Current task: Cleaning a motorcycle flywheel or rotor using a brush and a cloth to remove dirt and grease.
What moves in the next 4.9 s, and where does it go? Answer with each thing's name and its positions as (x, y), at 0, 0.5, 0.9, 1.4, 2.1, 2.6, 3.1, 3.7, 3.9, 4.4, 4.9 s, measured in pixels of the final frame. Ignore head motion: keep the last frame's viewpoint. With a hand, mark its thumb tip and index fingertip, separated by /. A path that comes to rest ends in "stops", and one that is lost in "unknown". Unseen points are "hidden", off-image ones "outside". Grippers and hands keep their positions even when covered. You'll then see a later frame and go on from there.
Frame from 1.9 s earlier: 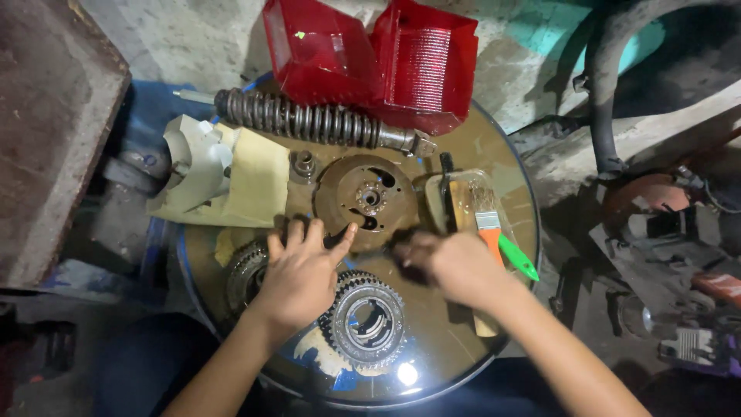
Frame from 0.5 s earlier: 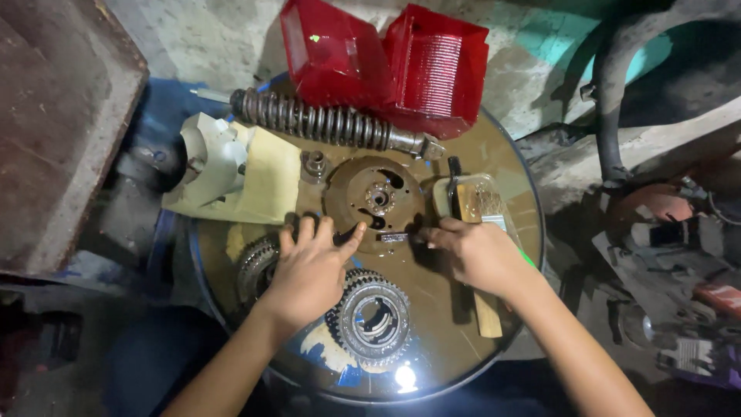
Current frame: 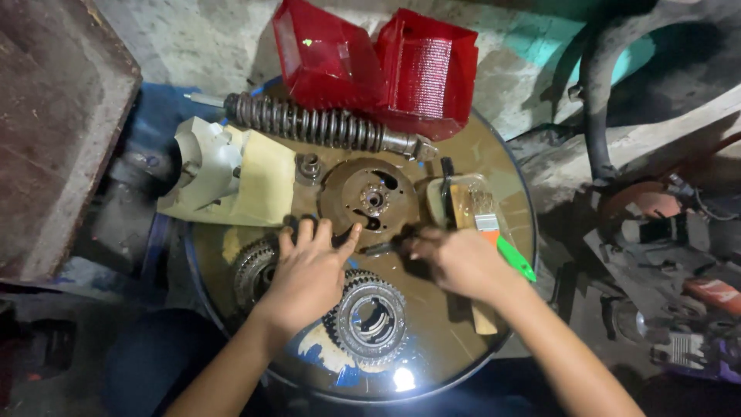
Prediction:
small black wire brush: (391, 246) (406, 246) (476, 207) (470, 211) (410, 236) (409, 236) (413, 233) (415, 238) stops
left hand: (338, 270)/(356, 234) (336, 273)/(356, 234) (338, 272)/(356, 231) (338, 272)/(358, 234) (339, 273)/(355, 233) (341, 272)/(358, 234) (339, 271)/(356, 234) (339, 269)/(357, 232) (342, 267)/(357, 236) (368, 248)/(373, 237) (370, 241)/(369, 231)
right hand: (431, 263)/(414, 257) (448, 255)/(432, 251) (488, 228)/(489, 204) (472, 243)/(470, 246) (445, 246)/(441, 243) (457, 246)/(431, 240) (450, 243)/(442, 243) (463, 249)/(458, 245) (451, 244)/(447, 242) stops

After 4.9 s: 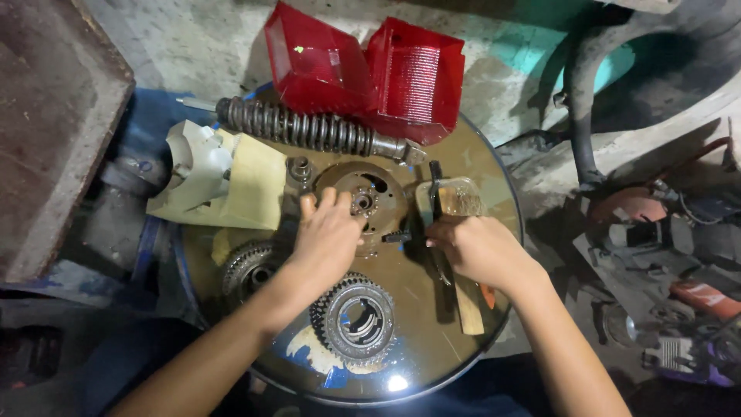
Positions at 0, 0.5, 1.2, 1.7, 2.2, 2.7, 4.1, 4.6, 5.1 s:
small black wire brush: (406, 237) (404, 265) (385, 244) (375, 250) (375, 250) (391, 239) (381, 247) (402, 229) (385, 244)
left hand: (358, 242)/(358, 232) (339, 231)/(336, 223) (348, 235)/(351, 228) (349, 232)/(352, 229) (351, 221)/(357, 227) (347, 234)/(356, 226) stops
right hand: (432, 245)/(434, 244) (427, 272)/(431, 272) (417, 254)/(408, 252) (401, 259)/(393, 258) (410, 256)/(397, 254) (431, 248)/(416, 244) (407, 252)/(399, 253) (430, 237)/(418, 236) (417, 250)/(401, 249)

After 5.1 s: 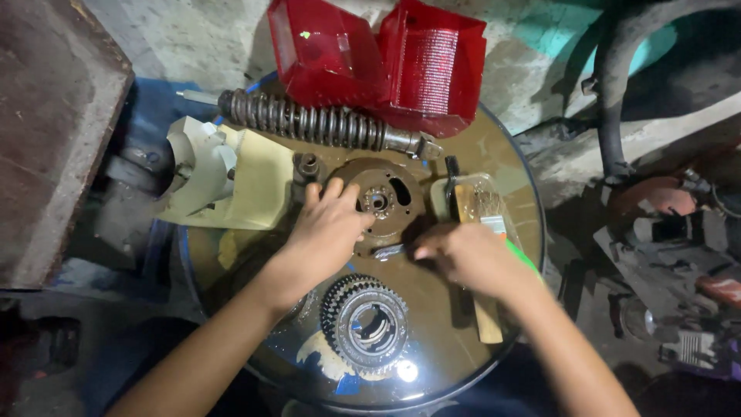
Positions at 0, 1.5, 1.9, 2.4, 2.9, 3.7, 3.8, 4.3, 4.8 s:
small black wire brush: (398, 249) (410, 241) (408, 244) (375, 263) (399, 246) (408, 258) (413, 264) (399, 250) (385, 246)
left hand: (357, 236)/(366, 231) (350, 234)/(354, 224) (350, 237)/(354, 225) (355, 238)/(352, 228) (354, 238)/(350, 229) (354, 236)/(356, 228) stops
right hand: (432, 256)/(415, 254) (444, 249)/(436, 250) (437, 257)/(426, 253) (402, 271)/(397, 269) (441, 264)/(446, 262) (439, 273)/(431, 271) (435, 278)/(439, 281) (430, 263)/(428, 260) (418, 263)/(411, 255)

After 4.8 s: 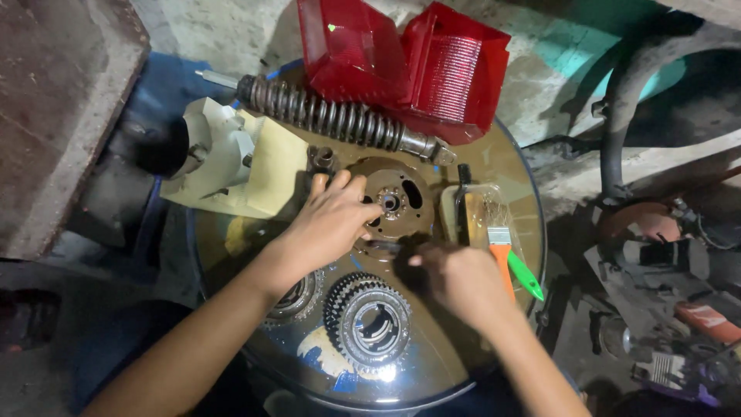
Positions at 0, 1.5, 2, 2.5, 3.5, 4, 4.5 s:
small black wire brush: (394, 247) (413, 249) (408, 242) (399, 252) (410, 245) (385, 256) (397, 255)
right hand: (426, 266)/(419, 257) (442, 261)/(430, 252) (433, 257)/(426, 246) (423, 267)/(420, 259) (440, 264)/(438, 261) (415, 272)/(409, 270) (427, 273)/(420, 261)

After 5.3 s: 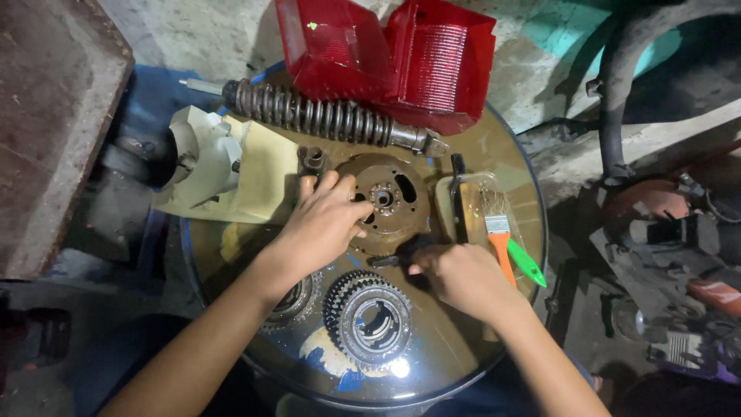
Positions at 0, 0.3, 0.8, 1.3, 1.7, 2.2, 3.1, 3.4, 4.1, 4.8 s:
small black wire brush: (393, 261) (397, 258) (422, 244) (419, 249) (419, 245) (390, 254) (415, 229) (411, 233) (399, 243) (399, 240)
right hand: (430, 272)/(422, 268) (431, 268)/(420, 266) (455, 259)/(449, 257) (454, 264)/(458, 266) (449, 261)/(448, 259) (417, 265)/(424, 272) (448, 250)/(443, 242) (443, 252)/(433, 250) (433, 258)/(427, 256) (434, 264)/(433, 259)

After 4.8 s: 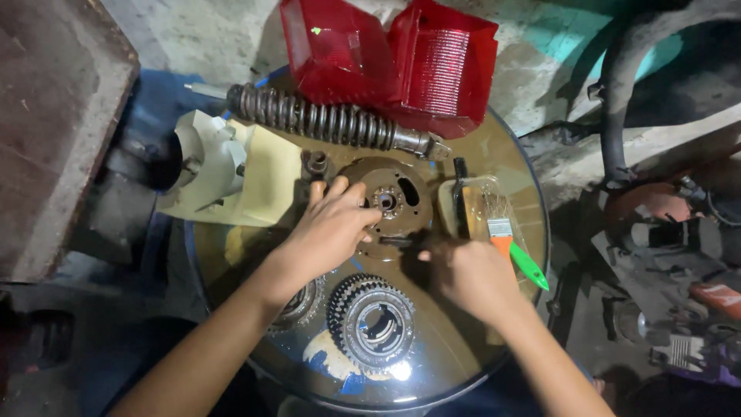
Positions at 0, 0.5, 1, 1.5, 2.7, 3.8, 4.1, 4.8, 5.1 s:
small black wire brush: (403, 243) (399, 245) (399, 262) (416, 263) (409, 270) (407, 256) (409, 266) (426, 231) (415, 237)
right hand: (438, 267)/(436, 262) (434, 267)/(428, 261) (422, 277)/(418, 272) (444, 273)/(441, 278) (430, 281)/(429, 285) (442, 273)/(434, 271) (452, 297)/(449, 289) (452, 237)/(461, 237) (443, 242)/(433, 243)

